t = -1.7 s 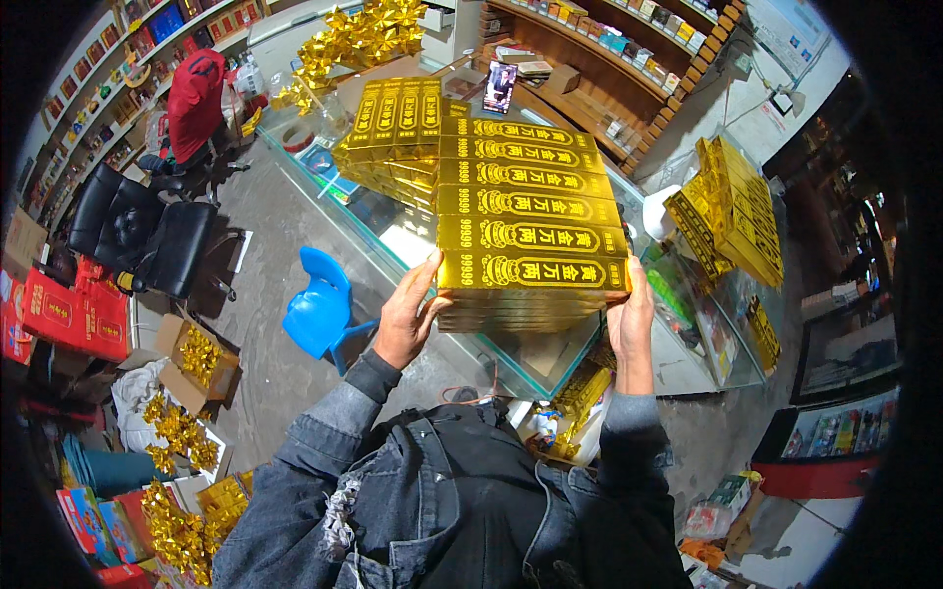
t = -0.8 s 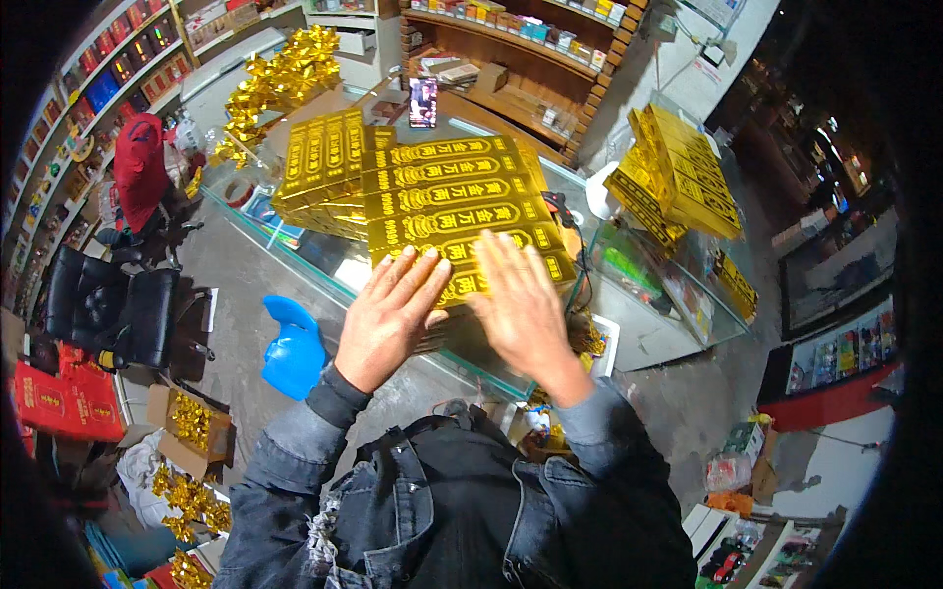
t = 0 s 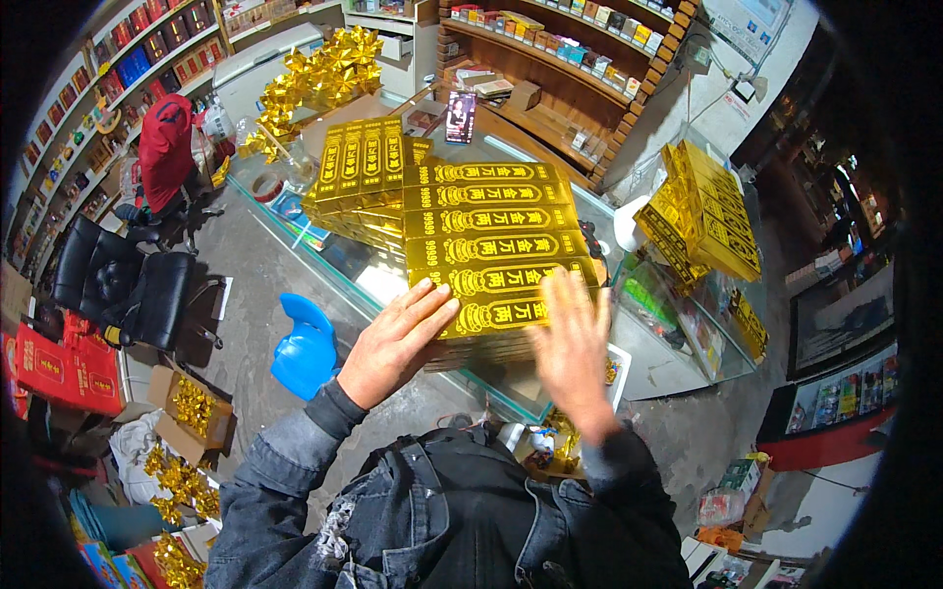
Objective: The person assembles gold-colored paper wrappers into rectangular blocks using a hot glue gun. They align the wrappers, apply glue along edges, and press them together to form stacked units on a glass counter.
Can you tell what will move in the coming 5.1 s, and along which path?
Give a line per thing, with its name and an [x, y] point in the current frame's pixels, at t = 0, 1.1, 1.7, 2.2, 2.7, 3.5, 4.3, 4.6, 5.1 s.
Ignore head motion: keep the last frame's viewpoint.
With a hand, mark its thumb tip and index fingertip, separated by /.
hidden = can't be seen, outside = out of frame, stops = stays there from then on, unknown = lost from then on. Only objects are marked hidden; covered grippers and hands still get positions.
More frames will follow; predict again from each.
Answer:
large hollow gold paper block: [498, 253] [496, 260] [496, 260] [497, 259] [507, 260] [517, 298] [453, 275] [464, 274] [514, 261]
left hand: [435, 352]/[455, 305] [416, 318]/[421, 294] [416, 317]/[421, 294] [418, 320]/[425, 297] [392, 320]/[419, 310] [400, 357]/[407, 346] [388, 369]/[385, 347] [418, 381]/[411, 362] [397, 372]/[400, 361]
right hand: [522, 330]/[547, 280] [606, 287]/[587, 275] [607, 289]/[588, 278] [609, 294]/[584, 284] [617, 326]/[603, 312] [515, 423]/[527, 422] [536, 289]/[538, 276] [565, 252]/[562, 243] [614, 244]/[613, 237]

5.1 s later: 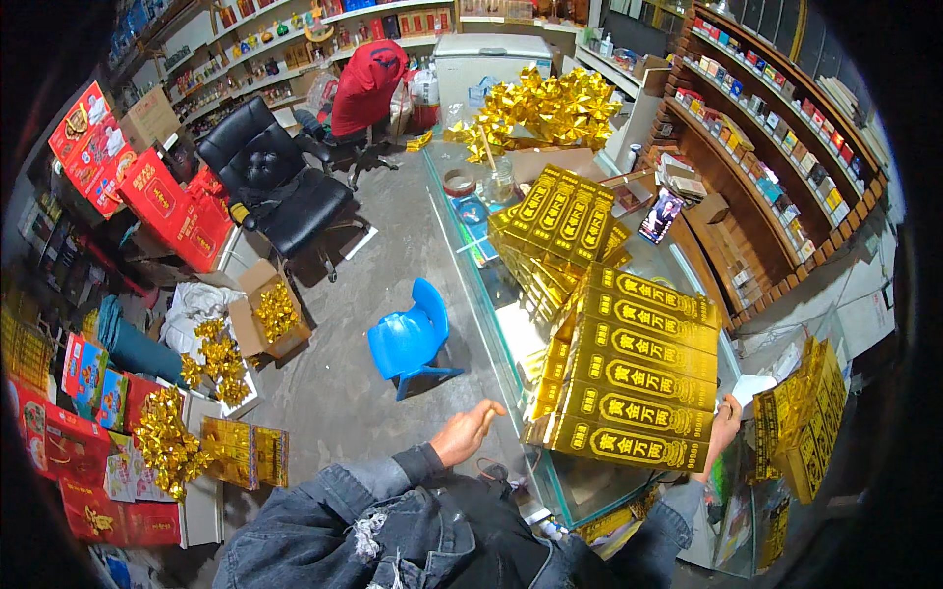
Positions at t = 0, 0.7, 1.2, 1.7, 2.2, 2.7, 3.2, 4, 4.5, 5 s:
large hollow gold paper block: [637, 371] [631, 406] [627, 396] [631, 374] stops
black hot glue gun: [698, 374] [698, 374] [698, 374] [698, 374] [692, 376] [737, 417] [724, 502] [682, 520] [703, 522] [636, 526]
long translucent glue stick: hidden [472, 253] [465, 254] [587, 303] [714, 360] [781, 431] [743, 540] [711, 386] [721, 432] hidden
left hand: [490, 417]/[499, 408] [462, 261]/[451, 256] [441, 272]/[435, 266] [499, 447]/[500, 442] [588, 530]/[593, 524] [629, 520]/[641, 499] [696, 518]/[705, 523] [642, 544]/[659, 529] [634, 556]/[651, 526] [561, 441]/[545, 369]
right hand: [724, 405]/[727, 398] [683, 509]/[681, 501] [694, 499]/[694, 490] [703, 494]/[707, 455] [704, 383]/[708, 390] [721, 445]/[730, 455] [678, 548]/[686, 547] [699, 421]/[705, 412] [685, 533]/[669, 502] [616, 536]/[618, 515]

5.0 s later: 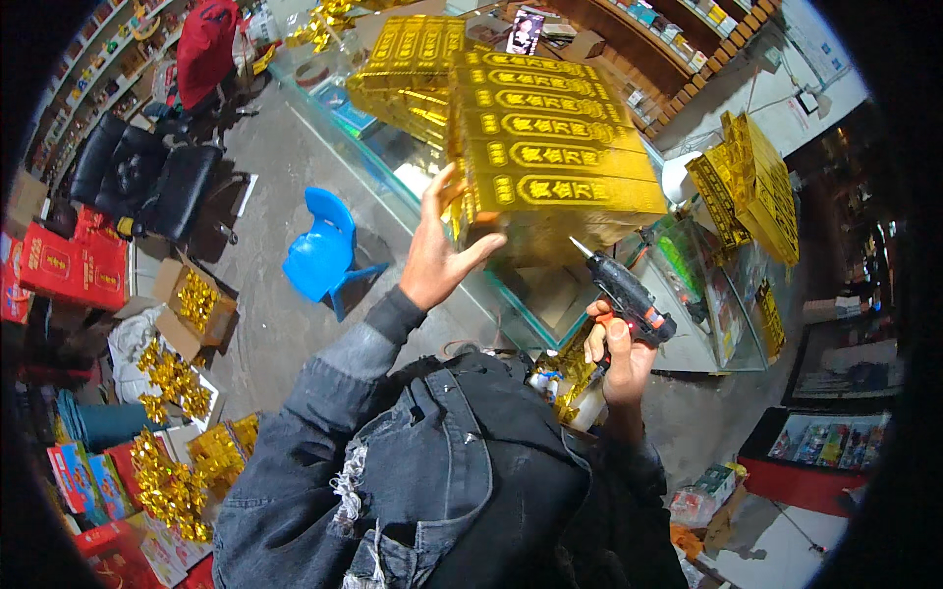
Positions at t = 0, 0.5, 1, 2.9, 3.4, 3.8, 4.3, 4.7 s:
black hot glue gun: [631, 299] [545, 304] [552, 293] [598, 304] [605, 299] [609, 295] [629, 284] [649, 283]
left hand: [499, 243]/[447, 171] [539, 256]/[513, 209] [560, 267]/[536, 220] [538, 264]/[518, 214] [519, 263]/[499, 214] [507, 261]/[484, 211] [490, 257]/[470, 207] [472, 255]/[452, 201]
right hand: [614, 322]/[602, 301] [531, 331]/[549, 312] [544, 322]/[559, 304] [577, 323]/[570, 315] [579, 318]/[585, 299] [588, 309]/[584, 295] [612, 298]/[600, 296] [628, 297]/[622, 292]

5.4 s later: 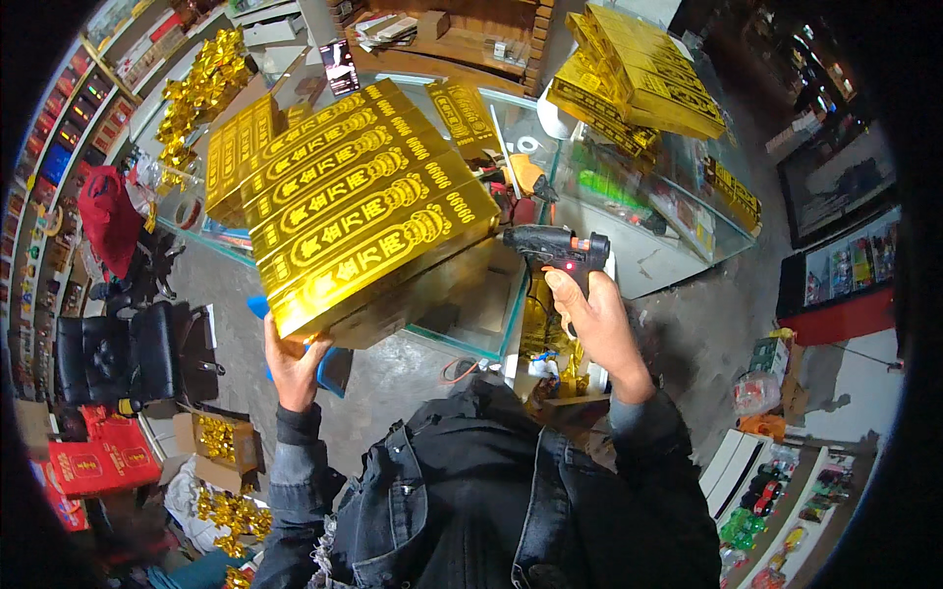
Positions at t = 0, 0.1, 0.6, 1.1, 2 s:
large hollow gold paper block: [365, 218] [360, 216] [311, 254] [295, 266] [323, 255]
black hot glue gun: [560, 250] [558, 246] [532, 234] [521, 215] [517, 189]
left hand: [324, 338]/[283, 303] [318, 344]/[279, 309] [273, 391]/[257, 377] [258, 402]/[240, 386] [289, 383]/[259, 360]
right hand: [549, 277]/[546, 283] [553, 271]/[546, 281] [541, 255]/[529, 251] [538, 237]/[524, 231] [522, 205]/[512, 208]

